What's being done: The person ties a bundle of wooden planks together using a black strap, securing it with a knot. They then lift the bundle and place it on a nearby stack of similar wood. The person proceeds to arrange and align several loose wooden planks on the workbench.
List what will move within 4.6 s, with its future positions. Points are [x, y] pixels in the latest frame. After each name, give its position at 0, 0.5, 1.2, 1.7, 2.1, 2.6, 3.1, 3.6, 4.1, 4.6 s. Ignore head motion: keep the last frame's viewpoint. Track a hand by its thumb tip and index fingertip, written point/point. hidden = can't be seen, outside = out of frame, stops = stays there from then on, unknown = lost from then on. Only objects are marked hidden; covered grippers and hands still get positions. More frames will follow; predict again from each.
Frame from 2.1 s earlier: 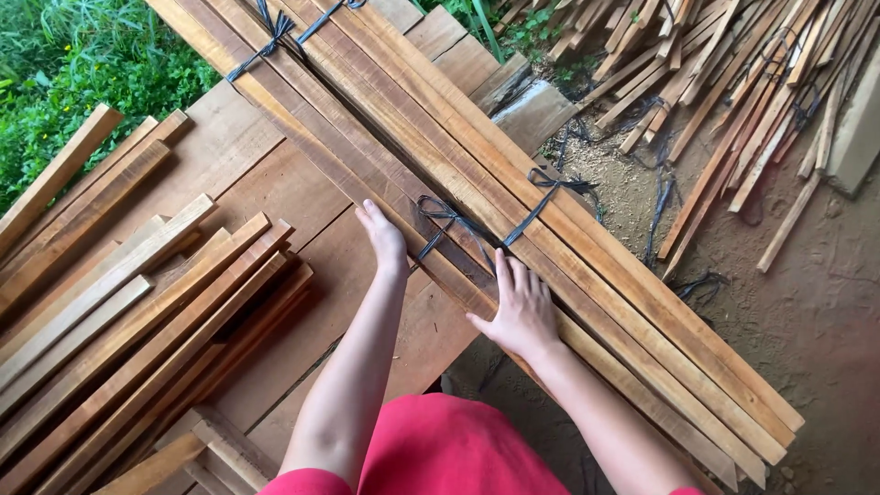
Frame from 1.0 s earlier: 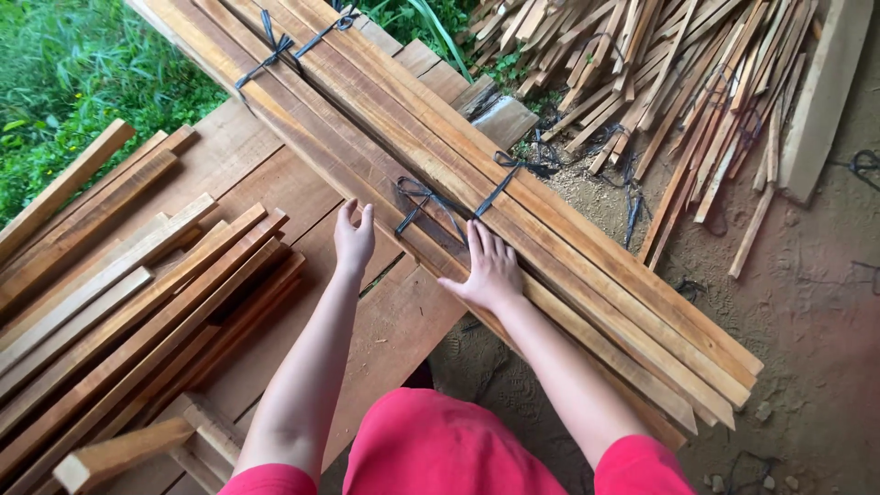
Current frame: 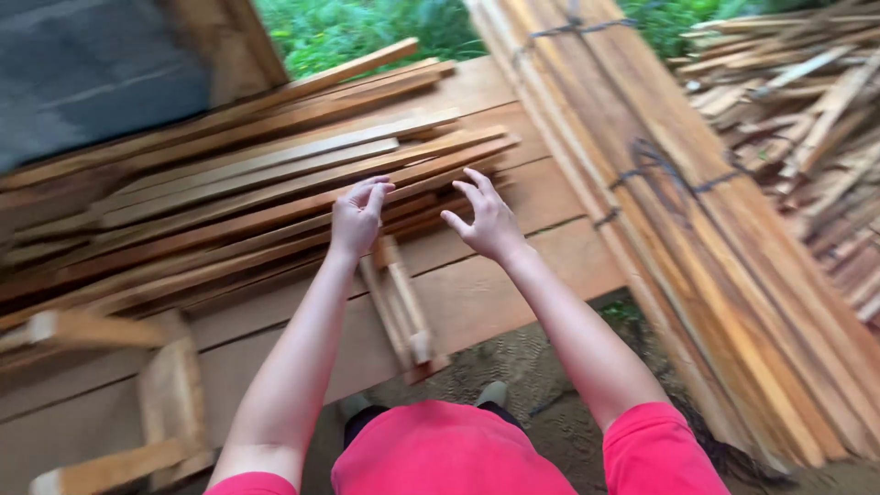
reddish-orange wooden slat: [254, 224] [254, 224] [254, 224] [254, 224] [254, 224] [324, 265] [293, 247] [303, 300] [348, 309] [335, 328]
left hand: [383, 188]/[396, 186] [149, 295]/[150, 297] [144, 303]/[145, 310] [156, 313]/[147, 320] [252, 267]/[243, 255] [251, 278]/[243, 265] [190, 276]/[179, 254] [202, 336]/[195, 319] [266, 345]/[271, 333] [271, 348]/[281, 342]
right hand: [444, 215]/[454, 184] [356, 232]/[371, 223] [354, 228]/[373, 220] [349, 239]/[368, 225] [302, 239]/[318, 223] [331, 244]/[331, 228] [299, 230]/[300, 207] [326, 289]/[327, 265] [346, 303]/[350, 294] [366, 314]/[364, 305]

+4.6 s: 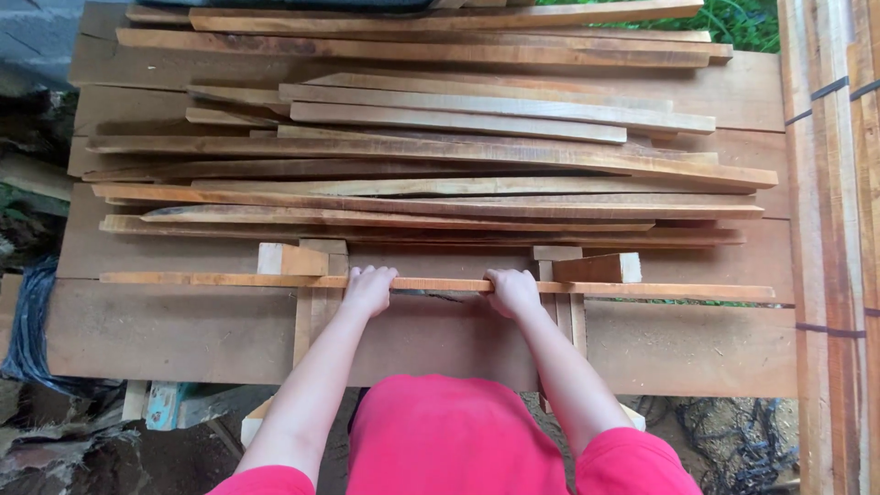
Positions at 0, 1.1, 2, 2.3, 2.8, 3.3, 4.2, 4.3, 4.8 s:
reddish-orange wooden slat: [440, 285] [431, 367] stops
tan wooden slat with dark bark edge: [433, 208] [433, 208] [433, 208] [421, 212] [435, 219] [445, 325] [445, 284] [445, 284] [438, 292]
left hand: [382, 290]/[391, 286] [394, 378]/[383, 349] [393, 225]/[378, 198] [384, 221]/[367, 203] [385, 225]/[373, 201] [375, 324]/[369, 304] [393, 288]/[402, 273] [395, 291]/[402, 277] [409, 298]/[402, 289]
right hand: [491, 298]/[489, 286] [463, 376]/[475, 350] [466, 227]/[480, 203] [471, 222]/[481, 205] [503, 232]/[509, 205] [520, 338]/[520, 309] [494, 290]/[492, 273] [493, 294]/[491, 279] [473, 298]/[484, 289]

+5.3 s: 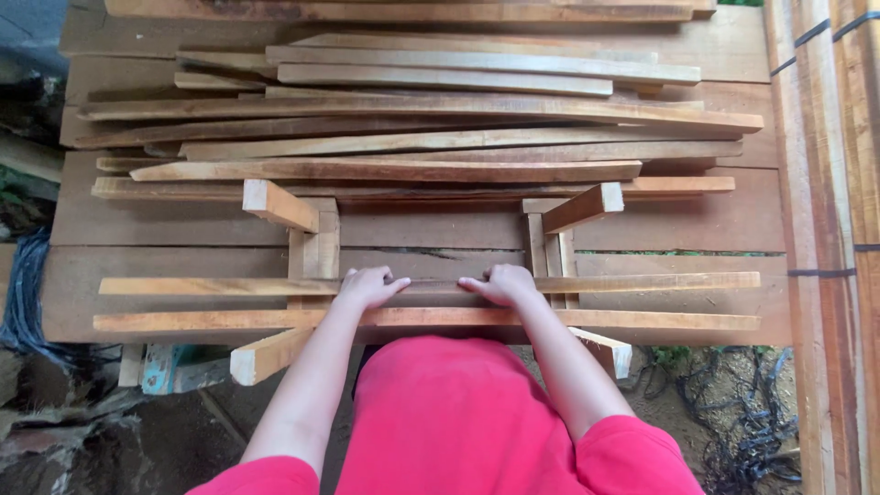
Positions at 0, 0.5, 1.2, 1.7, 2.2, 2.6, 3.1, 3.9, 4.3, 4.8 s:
tan wooden slat with dark bark edge: [435, 286] [427, 306] [430, 301] [433, 262] stops
pale yellow wooden slat: [457, 139] [457, 139] [457, 139] [457, 139] [457, 139] [441, 149] [429, 153] [440, 235] [413, 229] [426, 238]
left hand: [405, 280]/[389, 287] [403, 308]/[384, 304] [409, 304]/[388, 297] [410, 247]/[399, 241] [393, 174]/[378, 154] [392, 177]/[379, 156] [386, 171]/[376, 155] [387, 249]/[353, 245] [369, 244]/[369, 218] [386, 252]/[389, 231]
right hand: [459, 282]/[486, 287] [457, 302]/[482, 309] [459, 306]/[477, 298] [472, 243]/[480, 243] [479, 167]/[494, 140] [477, 169]/[499, 145] [494, 172]/[503, 151] [496, 241]/[505, 218] [472, 244]/[472, 216] [461, 251]/[463, 231]

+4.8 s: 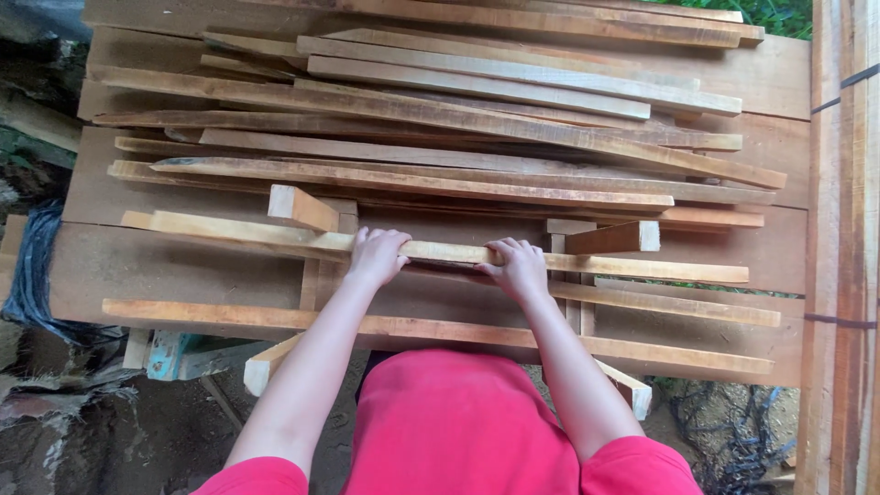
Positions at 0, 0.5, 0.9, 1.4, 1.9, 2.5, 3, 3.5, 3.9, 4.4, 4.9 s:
tan wooden slat with dark bark edge: [448, 272] [444, 273] [447, 275] [453, 294] [452, 312] [445, 311] [463, 263] [467, 258] [462, 257] stops
pale yellow wooden slat: [448, 253] [442, 253] [445, 254] [453, 257] [457, 258] [460, 283] [462, 282] [460, 284] [454, 295] [453, 294] [446, 312]
left hand: [404, 262]/[408, 240] [420, 290]/[419, 268] [420, 284]/[421, 264] [421, 299]/[420, 280] [425, 320]/[420, 301] [429, 318]/[422, 301] [439, 268]/[432, 255] [459, 298]/[457, 273] [446, 306]/[448, 284] [445, 304]/[442, 283] [442, 326]/[434, 300]
right hand: [482, 268]/[486, 248] [477, 269]/[490, 250] [469, 267]/[472, 246] [471, 270]/[473, 249] [468, 267]/[471, 251] [465, 328]/[470, 291] [486, 275]/[491, 255] [482, 271]/[482, 251] [479, 269]/[480, 249] [477, 298]/[491, 288] [472, 319]/[487, 315]

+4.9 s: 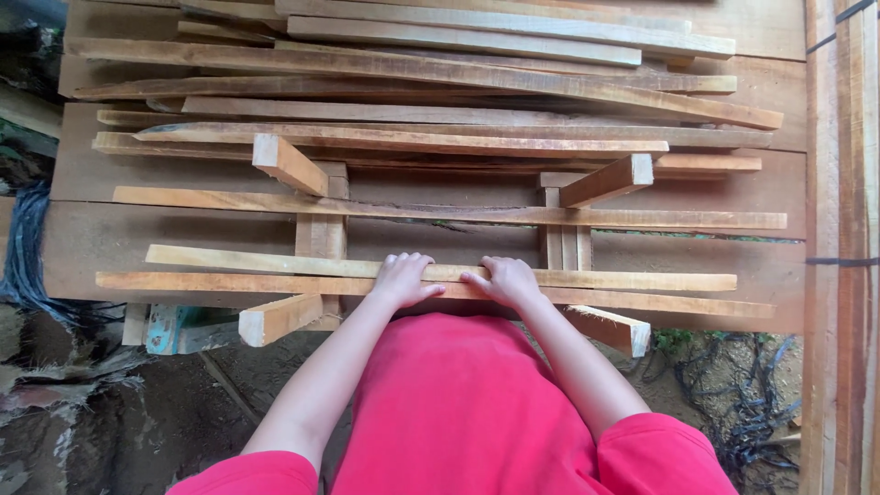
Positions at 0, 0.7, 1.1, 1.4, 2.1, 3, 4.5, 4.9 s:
reddish-orange wooden slat: [437, 290] [435, 284] [432, 283] [429, 280] [425, 266] [425, 266] [425, 266] [442, 228]
tan wooden slat with dark bark edge: [448, 213] [446, 251] [444, 254] [441, 242] [449, 220] stops
pale yellow wooden slat: [443, 272] [442, 271] [440, 272] [436, 270] [442, 271] [442, 283] [445, 286] [444, 290]
left hand: [439, 288]/[431, 263] [430, 301]/[434, 271] [429, 300]/[431, 269] [430, 300]/[431, 269] [427, 299]/[429, 261] [420, 297]/[408, 280] [423, 297]/[418, 276] [421, 298]/[419, 283]
right hand: [469, 278]/[484, 275] [461, 252]/[465, 244] [450, 264]/[468, 252] [453, 250]/[468, 238] [457, 308]/[460, 260] [463, 299]/[466, 279] [467, 297]/[472, 278] [446, 227]/[460, 212]

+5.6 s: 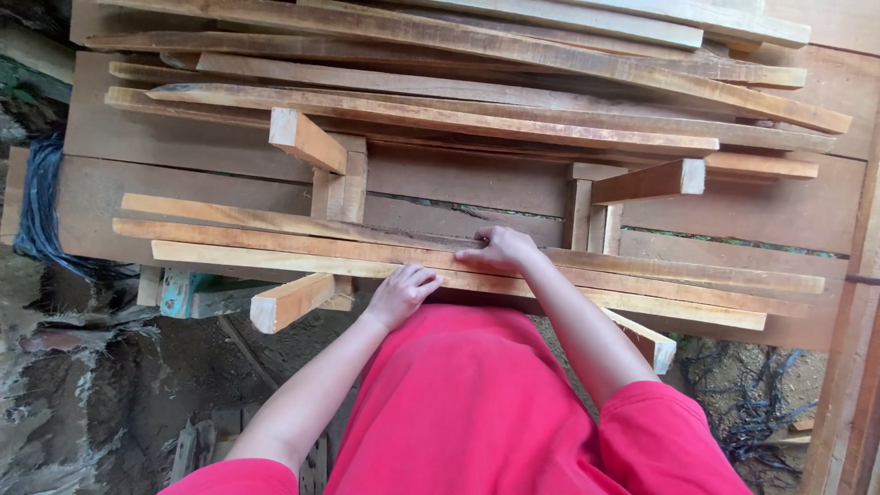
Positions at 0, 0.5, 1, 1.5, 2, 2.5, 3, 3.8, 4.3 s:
tan wooden slat with dark bark edge: [467, 246] [470, 207] [477, 204] [477, 202] [469, 243] [470, 243] [468, 239] [462, 244] [461, 245]
left hand: [428, 285]/[438, 282] [433, 288]/[436, 282] [421, 290]/[424, 247] [421, 286]/[429, 244] [427, 286]/[433, 263] stops
right hand: [459, 258]/[475, 249] [476, 193]/[485, 191] [465, 257]/[496, 269] [469, 190]/[480, 182] [465, 241]/[475, 242] [457, 249]/[485, 251] [463, 249]/[485, 241] [465, 245]/[490, 249] [460, 260]/[487, 248]

